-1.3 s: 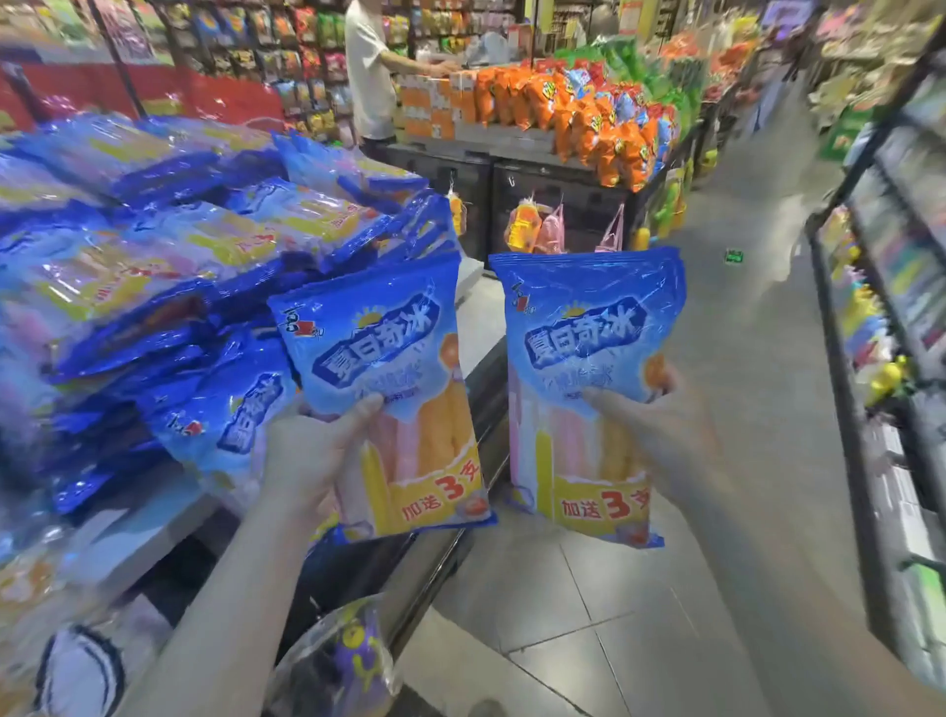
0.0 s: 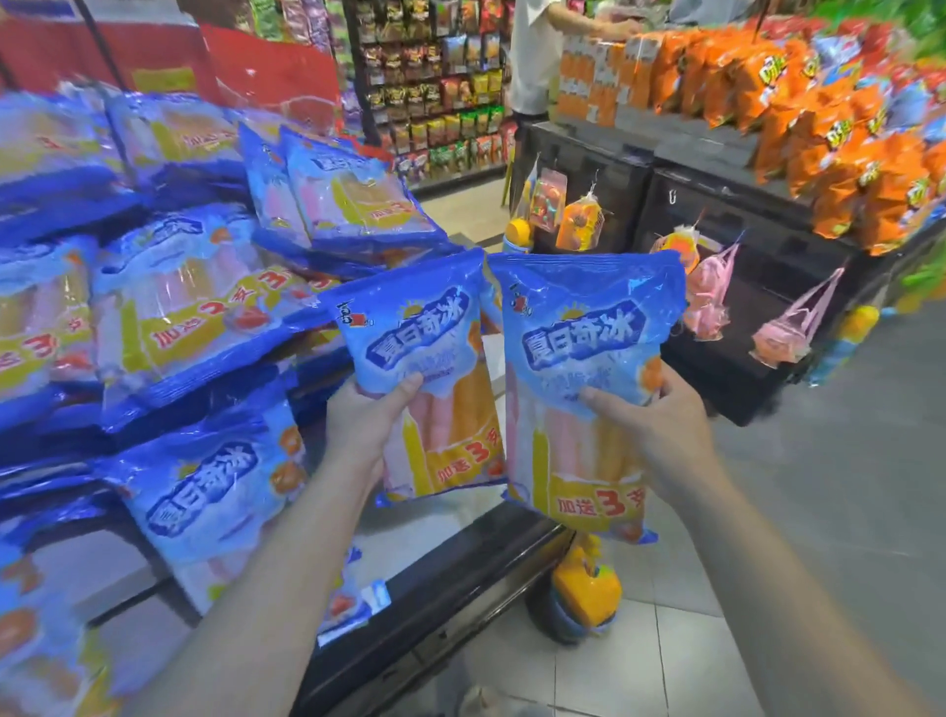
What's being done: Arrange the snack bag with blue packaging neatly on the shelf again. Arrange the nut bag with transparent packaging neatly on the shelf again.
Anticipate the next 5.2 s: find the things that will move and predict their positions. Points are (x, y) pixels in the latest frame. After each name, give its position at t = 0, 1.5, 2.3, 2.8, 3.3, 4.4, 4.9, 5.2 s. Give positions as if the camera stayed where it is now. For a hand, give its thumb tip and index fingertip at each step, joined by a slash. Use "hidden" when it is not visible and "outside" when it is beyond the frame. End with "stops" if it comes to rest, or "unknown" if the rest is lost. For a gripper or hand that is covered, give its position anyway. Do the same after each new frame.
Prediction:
blue ice pop bag: (426, 377) (420, 397) hidden hidden hidden hidden hidden hidden
blue ice pop bag: (585, 393) (513, 353) (445, 400) (454, 404) (461, 407) (450, 402) hidden hidden
left hand: (417, 382)/(402, 368) (404, 445)/(383, 435) (412, 513)/(379, 495) (412, 516)/(381, 491) (414, 524)/(385, 497) (93, 691)/(60, 689) outside outside
right hand: (580, 397)/(600, 365) (516, 358)/(516, 331) (456, 419)/(459, 395) (462, 417)/(463, 395) (465, 419)/(474, 384) (326, 513)/(346, 491) outside outside

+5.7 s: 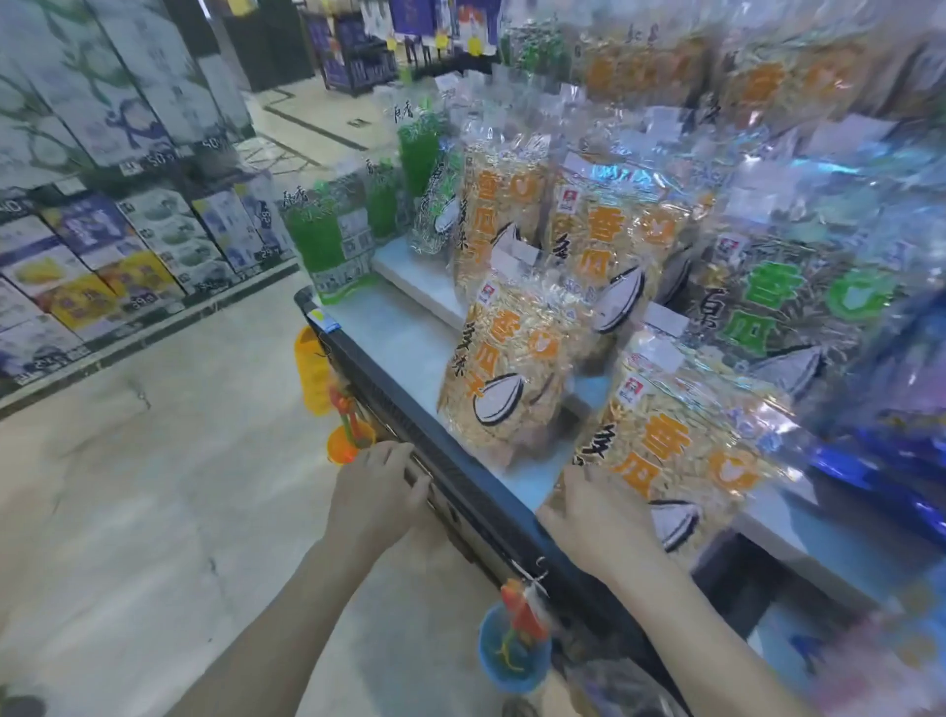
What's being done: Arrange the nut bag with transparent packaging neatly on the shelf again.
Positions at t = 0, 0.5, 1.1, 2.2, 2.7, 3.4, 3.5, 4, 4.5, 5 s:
clear sunflower seed bag with orange lettering: hidden hidden hidden (630, 419) (639, 432) (400, 334) (363, 321) (366, 270) (413, 267) (440, 292)
clear sunflower seed bag with orange lettering: (674, 448) (674, 448) (674, 448) (693, 527) (731, 551) (499, 440) (458, 414) (434, 324) (449, 312) (444, 320)
left hand: (422, 475)/(409, 451) (452, 409)/(455, 384) (565, 426)/(577, 392) (641, 423)/(620, 373) (629, 439)/(625, 403) (380, 329)/(385, 306) (339, 319)/(351, 297) (348, 268)/(350, 253) (396, 259)/(406, 253) (422, 288)/(431, 275)
right hand: (544, 504)/(568, 481) (515, 457)/(555, 450) (600, 499)/(673, 519) (697, 532)/(751, 545) (745, 564)/(821, 584) (486, 455)/(554, 451) (436, 423)/(507, 419) (414, 313)/(473, 314) (443, 305)/(484, 297) (442, 322)/(472, 312)

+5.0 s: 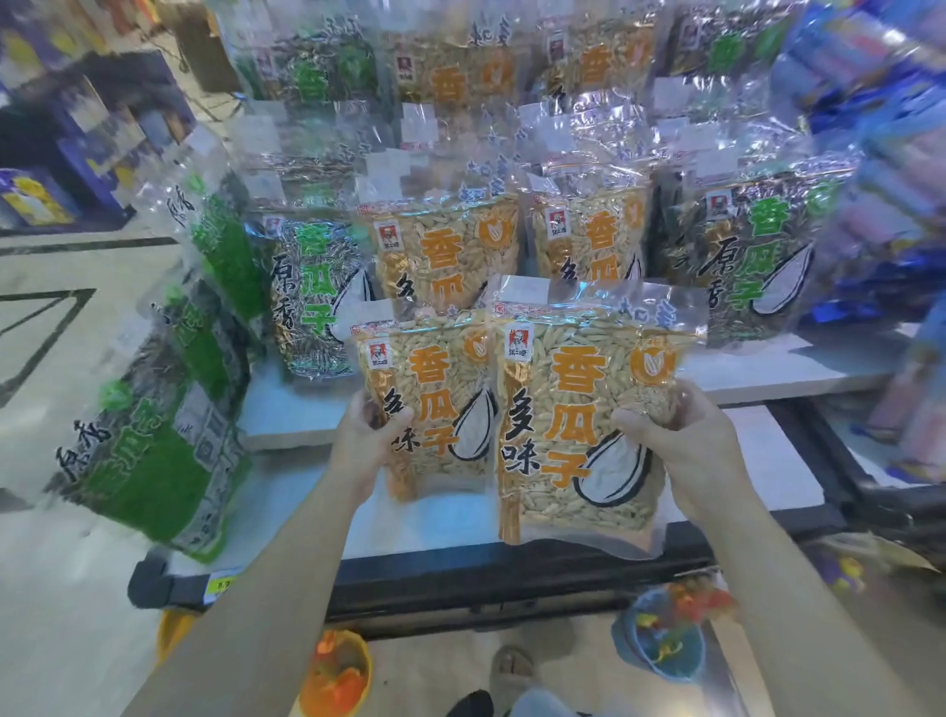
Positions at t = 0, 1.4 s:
clear sunflower seed bag with orange lettering: (584, 421) (429, 437)
left hand: (412, 415)/(394, 392) (353, 517)/(330, 485)
right hand: (617, 422)/(631, 386) (448, 433)/(475, 413)

